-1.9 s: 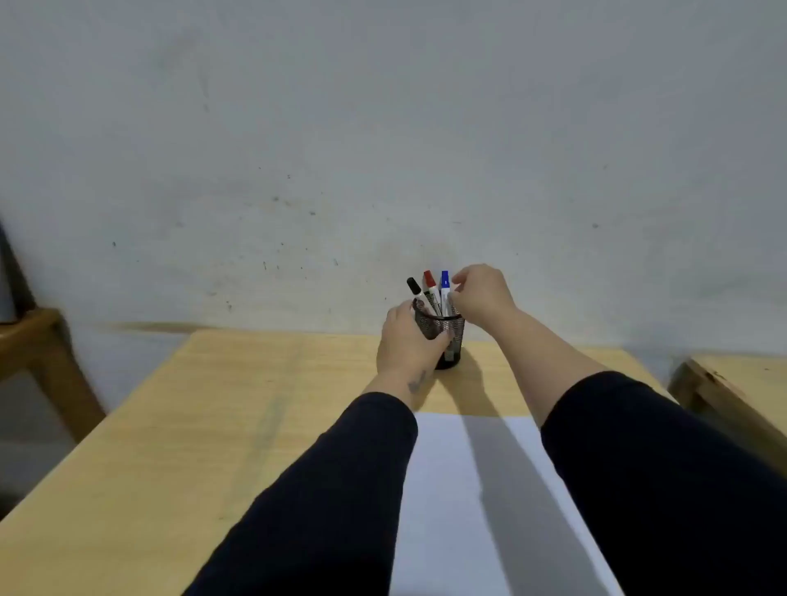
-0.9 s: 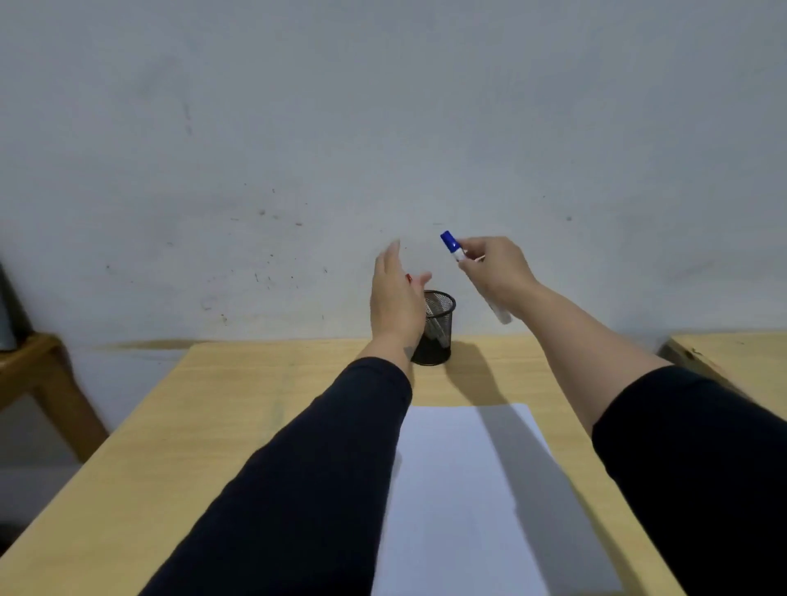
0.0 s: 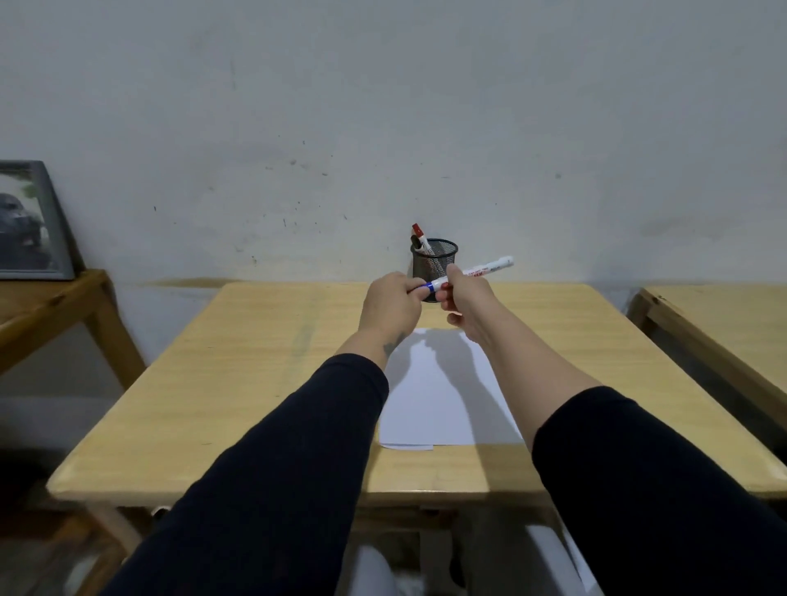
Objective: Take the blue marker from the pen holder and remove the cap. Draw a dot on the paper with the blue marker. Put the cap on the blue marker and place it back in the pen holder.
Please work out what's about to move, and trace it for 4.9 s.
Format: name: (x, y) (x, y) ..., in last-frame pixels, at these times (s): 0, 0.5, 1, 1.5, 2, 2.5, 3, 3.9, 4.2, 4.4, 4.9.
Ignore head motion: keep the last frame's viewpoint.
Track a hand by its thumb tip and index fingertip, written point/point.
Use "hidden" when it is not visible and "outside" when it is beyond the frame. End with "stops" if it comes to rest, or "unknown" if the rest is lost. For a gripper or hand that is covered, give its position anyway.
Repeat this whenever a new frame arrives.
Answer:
blue marker: (471, 272) (446, 288) (427, 302) (421, 297) (421, 297) (447, 276) (465, 259) (454, 262) (443, 243) (451, 213) (438, 242)
blue marker cap: (427, 288) (371, 323) (369, 328) (367, 332) (368, 333) (377, 295) (405, 263) (408, 265) (423, 236) (444, 192) (436, 225)
left hand: (422, 285)/(425, 298) (368, 326)/(374, 327) (371, 326)/(374, 323) (382, 336)/(362, 315) (381, 337)/(364, 317) (376, 297)/(379, 297) (401, 263)/(404, 257) (413, 267)/(416, 263) (429, 237)/(429, 231) (433, 233)/(404, 218) (448, 265)/(424, 246)
right hand: (449, 271)/(438, 289) (420, 293)/(420, 303) (399, 306)/(395, 310) (393, 304)/(398, 320) (396, 305)/(398, 321) (428, 281)/(425, 283) (438, 257)/(440, 258) (436, 265)/(435, 273) (438, 243)/(433, 234) (446, 207)/(447, 201) (440, 236)/(442, 228)

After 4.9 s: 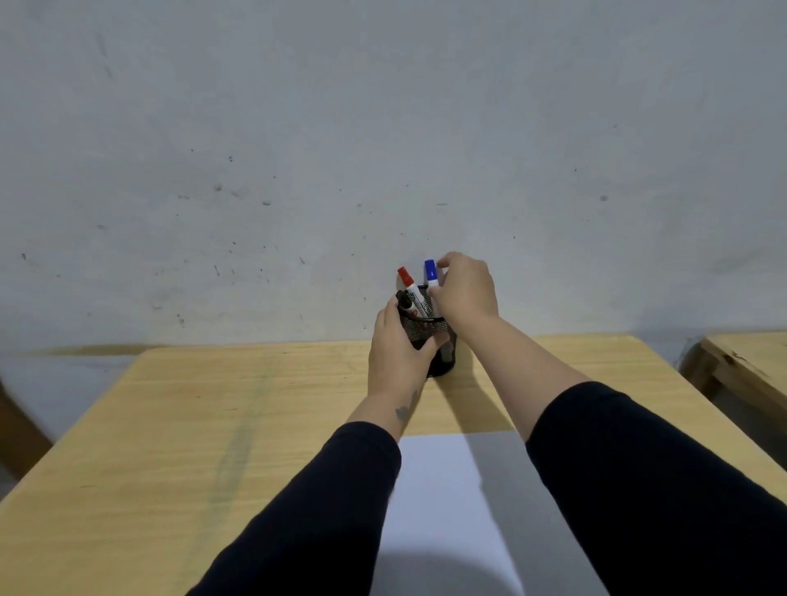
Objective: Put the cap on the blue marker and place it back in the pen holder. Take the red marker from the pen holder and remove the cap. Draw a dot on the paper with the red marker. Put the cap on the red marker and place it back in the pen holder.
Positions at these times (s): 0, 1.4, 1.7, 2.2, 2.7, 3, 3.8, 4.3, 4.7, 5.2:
blue marker: (435, 300) (433, 324) stops
red marker: (422, 305) (470, 286) (413, 346) (447, 383) (448, 366) (428, 382) (417, 393) (429, 391) (464, 374) (499, 353)
red marker cap: (405, 276) (430, 232) (390, 342) (378, 391) (330, 433) (337, 453) (346, 453) (346, 453) (343, 442) (391, 353)
left hand: (449, 330)/(415, 299) (413, 253)/(417, 227) (398, 336)/(395, 327) (368, 389)/(383, 387) (326, 445)/(329, 446) (357, 447)/(353, 456) (370, 470)/(332, 415) (372, 470)/(335, 411) (348, 452)/(355, 445) (378, 356)/(383, 344)
right hand: (436, 284)/(440, 272) (440, 244)/(429, 235) (418, 347)/(413, 329) (418, 373)/(411, 393) (424, 370)/(422, 380) (400, 383)/(402, 393) (379, 401)/(378, 422) (380, 390)/(385, 406) (405, 388)/(415, 375) (438, 360)/(440, 340)

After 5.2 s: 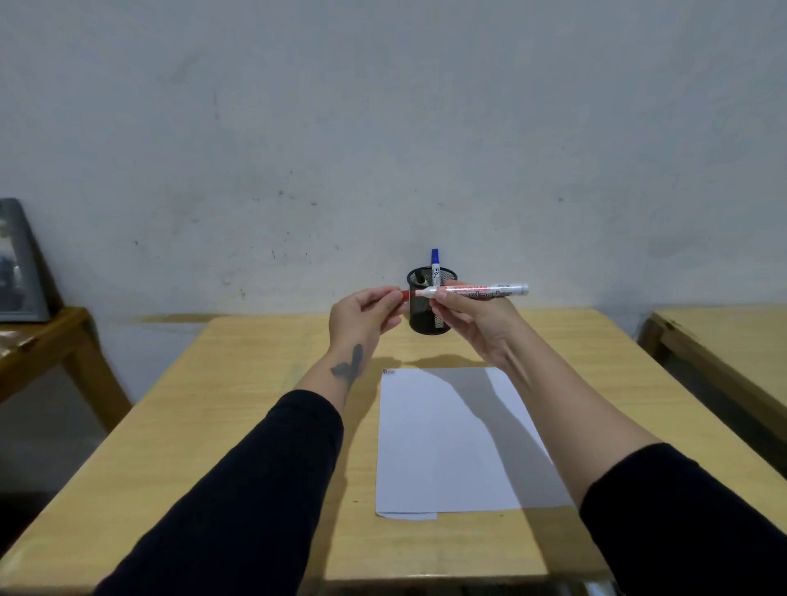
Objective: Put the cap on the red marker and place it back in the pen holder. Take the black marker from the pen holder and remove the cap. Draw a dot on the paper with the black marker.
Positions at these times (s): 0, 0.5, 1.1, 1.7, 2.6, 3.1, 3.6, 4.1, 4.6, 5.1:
red marker: (473, 291) (475, 296) (441, 284) (445, 260) (431, 294) stops
red marker cap: (405, 296) (417, 300) (412, 280) (445, 234) (417, 274) stops
black marker: (427, 295) (427, 295) (427, 295) (427, 295) (420, 286) (433, 212) (448, 300) (447, 320) (440, 324) (434, 326)
black marker cap: (419, 278) (419, 278) (419, 278) (419, 278) (408, 265) (438, 176) (419, 269) (403, 321) (396, 333) (372, 370)
left hand: (396, 297)/(399, 291) (417, 303)/(421, 298) (409, 279)/(412, 274) (441, 301)/(417, 279) (440, 302)/(425, 280) (438, 302)/(418, 274) (420, 261)/(423, 254) (401, 320)/(404, 315) (394, 327)/(397, 339) (374, 379)/(372, 386)
right hand: (435, 296)/(436, 285) (431, 302)/(431, 293) (434, 289)/(431, 273) (447, 255)/(447, 250) (419, 277)/(410, 273) (434, 196)/(433, 190) (429, 276)/(420, 272) (427, 310)/(423, 319) (421, 322)/(417, 324) (417, 323)/(416, 332)

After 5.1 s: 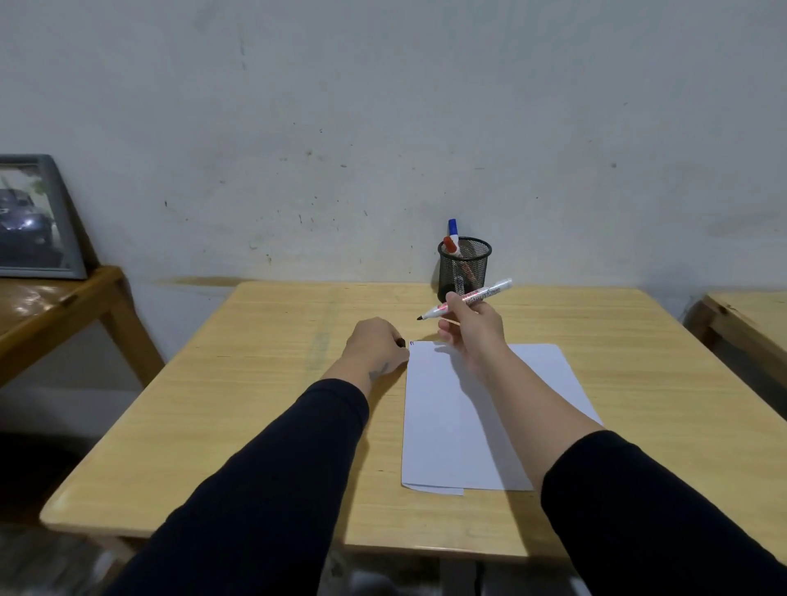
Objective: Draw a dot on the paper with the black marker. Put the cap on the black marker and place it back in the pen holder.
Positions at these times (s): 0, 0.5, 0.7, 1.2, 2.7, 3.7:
black marker: (466, 299) (461, 310) (457, 309) (453, 312) (506, 259) (482, 203)
black marker cap: (400, 342) (404, 346) (404, 346) (404, 346) (441, 267) (479, 166)
left hand: (401, 351)/(399, 357) (417, 354)/(391, 328) (417, 354)/(390, 328) (418, 355)/(391, 328) (438, 270)/(447, 262) (460, 260)/(423, 233)
right hand: (449, 295)/(446, 304) (426, 303)/(426, 320) (430, 312)/(427, 336) (430, 318)/(427, 338) (472, 264)/(473, 258) (480, 190)/(480, 184)

